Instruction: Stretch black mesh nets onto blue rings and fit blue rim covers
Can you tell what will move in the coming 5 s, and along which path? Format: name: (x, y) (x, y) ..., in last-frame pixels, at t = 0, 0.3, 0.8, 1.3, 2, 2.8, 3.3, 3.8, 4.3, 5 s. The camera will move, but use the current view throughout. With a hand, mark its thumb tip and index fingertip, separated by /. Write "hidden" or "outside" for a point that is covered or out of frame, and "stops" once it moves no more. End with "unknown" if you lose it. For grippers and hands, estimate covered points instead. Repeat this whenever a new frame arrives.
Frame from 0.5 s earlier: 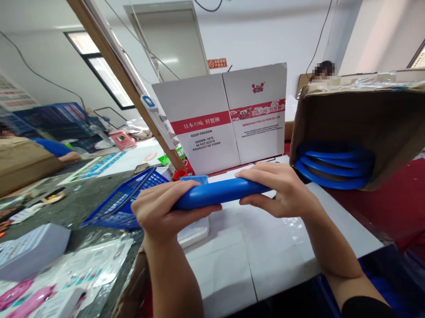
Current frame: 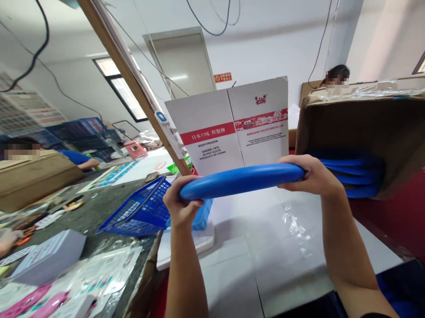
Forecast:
blue-rimmed disc with black mesh: (242, 180) (240, 189) (236, 201) (246, 190) (244, 204) (225, 185) (229, 200) (231, 177) (233, 155) (236, 162)
left hand: (205, 201)/(201, 180) (225, 214)/(216, 192) (231, 212)/(213, 195) (225, 173)/(220, 178) (214, 175)/(220, 189) (149, 184)/(185, 185) (188, 199)/(203, 198) (191, 173)/(181, 164) (189, 174)/(190, 156) (212, 177)/(196, 164)
right hand: (278, 184)/(276, 171) (275, 190)/(265, 174) (254, 217)/(252, 190) (255, 172)/(257, 169) (241, 193)/(244, 184) (251, 179)/(249, 167) (241, 215)/(234, 194) (264, 162)/(261, 152) (282, 139)/(274, 127) (279, 146)/(276, 142)

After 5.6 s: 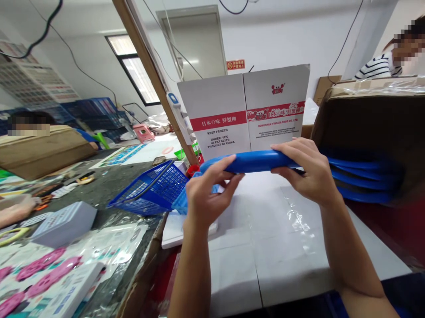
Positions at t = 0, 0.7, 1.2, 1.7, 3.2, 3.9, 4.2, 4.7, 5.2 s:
blue-rimmed disc with black mesh: (251, 163) (245, 178) (243, 185) (243, 191) (263, 257) (283, 251) (291, 254) (291, 256) (283, 262)
left hand: (241, 176)/(238, 157) (232, 191)/(233, 169) (237, 197)/(241, 172) (248, 201)/(251, 182) (276, 292)/(283, 273) (238, 259)/(232, 235) (251, 279)/(244, 257) (256, 286)/(245, 261) (253, 290)/(247, 274)
right hand: (270, 168)/(264, 149) (268, 183)/(259, 163) (262, 190)/(252, 172) (254, 200)/(248, 184) (294, 290)/(274, 265) (337, 260)/(324, 234) (363, 268)/(341, 239) (367, 266)/(347, 238) (366, 264)/(344, 236)

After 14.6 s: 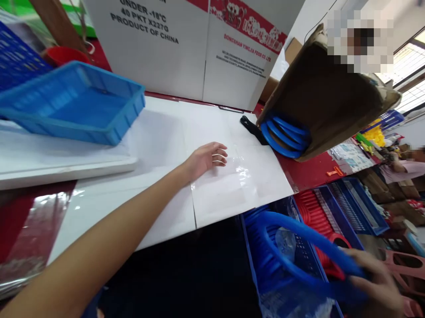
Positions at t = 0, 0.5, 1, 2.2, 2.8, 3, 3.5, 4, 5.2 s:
blue plastic ring: (260, 239) (234, 176) (223, 184) (219, 167) (212, 168) (203, 156) (208, 170) (213, 177) (215, 175)
black mesh net with white logo: (253, 130) (253, 130) (248, 122) (261, 140) (249, 144) (247, 144) (249, 142) (229, 155) (222, 162)
left hand: (221, 145)/(225, 150) (195, 117)/(206, 130) (205, 145)/(205, 145) (195, 152)/(186, 134) (180, 165)/(173, 148) (191, 155)/(179, 150) (180, 161)/(183, 129) (193, 154)/(201, 134) (224, 145)/(221, 145)

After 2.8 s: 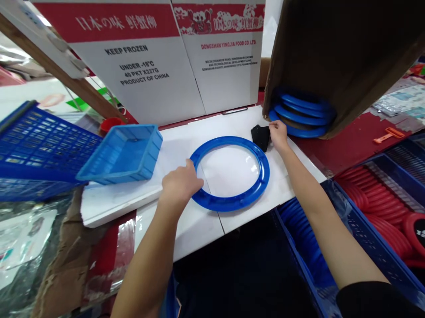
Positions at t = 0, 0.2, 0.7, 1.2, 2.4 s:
blue plastic ring: (229, 172) (218, 164) (226, 176) (232, 180) (230, 180)
black mesh net with white logo: (261, 137) (259, 138) (258, 136) (235, 159) (227, 169)
left hand: (199, 179)/(191, 166) (205, 168)/(196, 165) (199, 175)/(193, 147) (208, 165)/(210, 145) (226, 151)/(227, 151)
right hand: (270, 127)/(268, 125) (268, 128)/(267, 127) (257, 126)/(257, 129) (242, 136)/(240, 142) (240, 154)/(222, 156)

